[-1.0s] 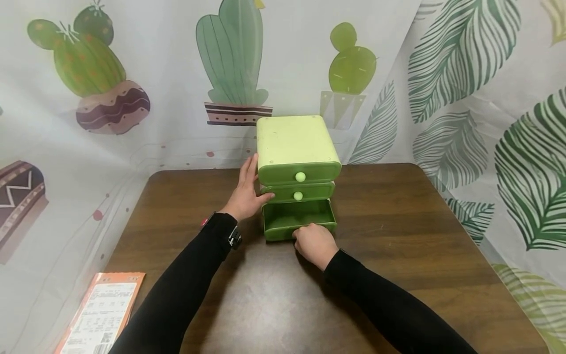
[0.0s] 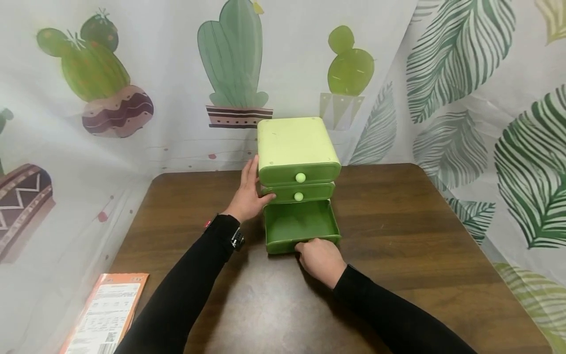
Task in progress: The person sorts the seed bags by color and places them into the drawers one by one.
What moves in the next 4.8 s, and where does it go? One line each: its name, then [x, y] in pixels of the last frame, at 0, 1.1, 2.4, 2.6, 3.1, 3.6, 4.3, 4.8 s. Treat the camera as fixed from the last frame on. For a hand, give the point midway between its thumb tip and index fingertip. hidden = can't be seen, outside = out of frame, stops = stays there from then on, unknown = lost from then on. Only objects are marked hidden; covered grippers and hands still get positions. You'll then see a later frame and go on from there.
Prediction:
green drawer with round knob: [302, 228] [292, 237] stops
orange marigold seed packet: [107, 315] [104, 308] [280, 296] [283, 296] [283, 307] [283, 300] [270, 273] [265, 290]
left hand: [261, 177] [131, 298] [295, 313] [282, 312] [271, 318] [268, 311] [265, 274] [265, 274]
right hand: [299, 256] [286, 271] [295, 288] [290, 304] [290, 316] [301, 308] [279, 276] [285, 257]

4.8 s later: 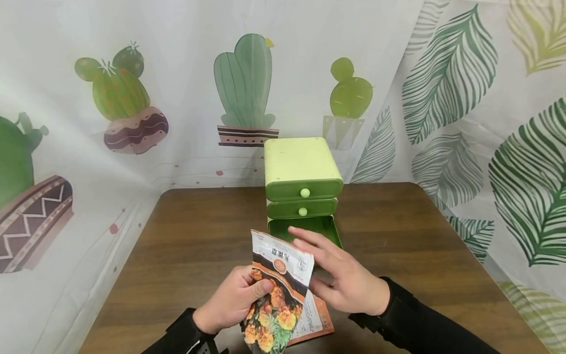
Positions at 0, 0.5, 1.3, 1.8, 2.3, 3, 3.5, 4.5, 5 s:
orange marigold seed packet: [275, 293] [277, 294] [277, 239] [298, 233] [295, 229] [295, 229] [298, 221] stops
orange marigold seed packet: [311, 319] [311, 319] [311, 319] [311, 319] [311, 319] [311, 319] [311, 319] [290, 301] [289, 294]
left hand: [274, 279] [281, 276] [248, 232] [236, 232] [236, 240] [236, 246] [244, 256] [277, 331] [275, 324]
right hand: [294, 259] [307, 276] [304, 269] [305, 243] [298, 240] [293, 233] [295, 228] [297, 323] [303, 309]

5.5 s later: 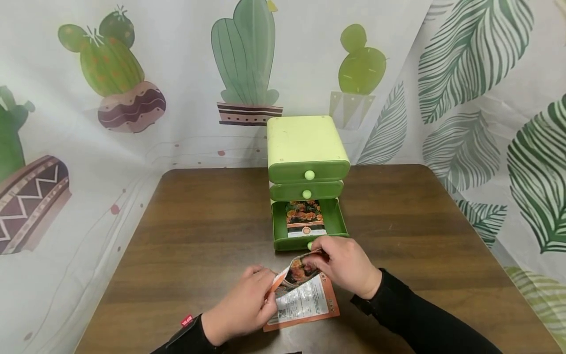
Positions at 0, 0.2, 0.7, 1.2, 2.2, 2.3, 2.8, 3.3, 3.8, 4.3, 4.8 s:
orange marigold seed packet: [296, 271] [299, 277] [301, 298] [266, 226] [293, 240] [295, 237] [301, 218] stops
left hand: [269, 294] [276, 287] [299, 290] [273, 232] [262, 227] [258, 222] [227, 203] [218, 209] [216, 212] unknown
right hand: [304, 258] [300, 250] [287, 262] [270, 270] [311, 243] [317, 235] [312, 217] [303, 228] stops

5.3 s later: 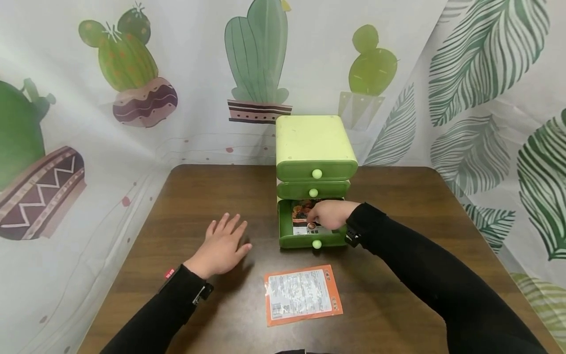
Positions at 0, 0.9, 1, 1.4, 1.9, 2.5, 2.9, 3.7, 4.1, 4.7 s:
orange marigold seed packet: [302, 295] [300, 294] [300, 295] [300, 294] [299, 283] [301, 266] [305, 279] [295, 235] [313, 210] [309, 212]
left hand: [245, 234] [289, 301] [290, 305] [292, 304] [282, 300] [275, 268] [295, 281] [271, 215] [253, 211] unknown
right hand: [307, 222] [300, 281] [300, 292] [305, 302] [310, 291] [311, 239] [301, 236] [298, 252] [329, 209] [317, 211]

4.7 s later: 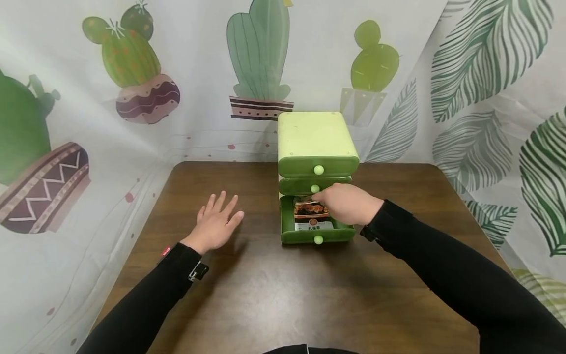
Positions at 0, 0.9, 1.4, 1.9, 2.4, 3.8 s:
right hand: [318, 207] [307, 215] [308, 219] [312, 211] [328, 245] [314, 244]

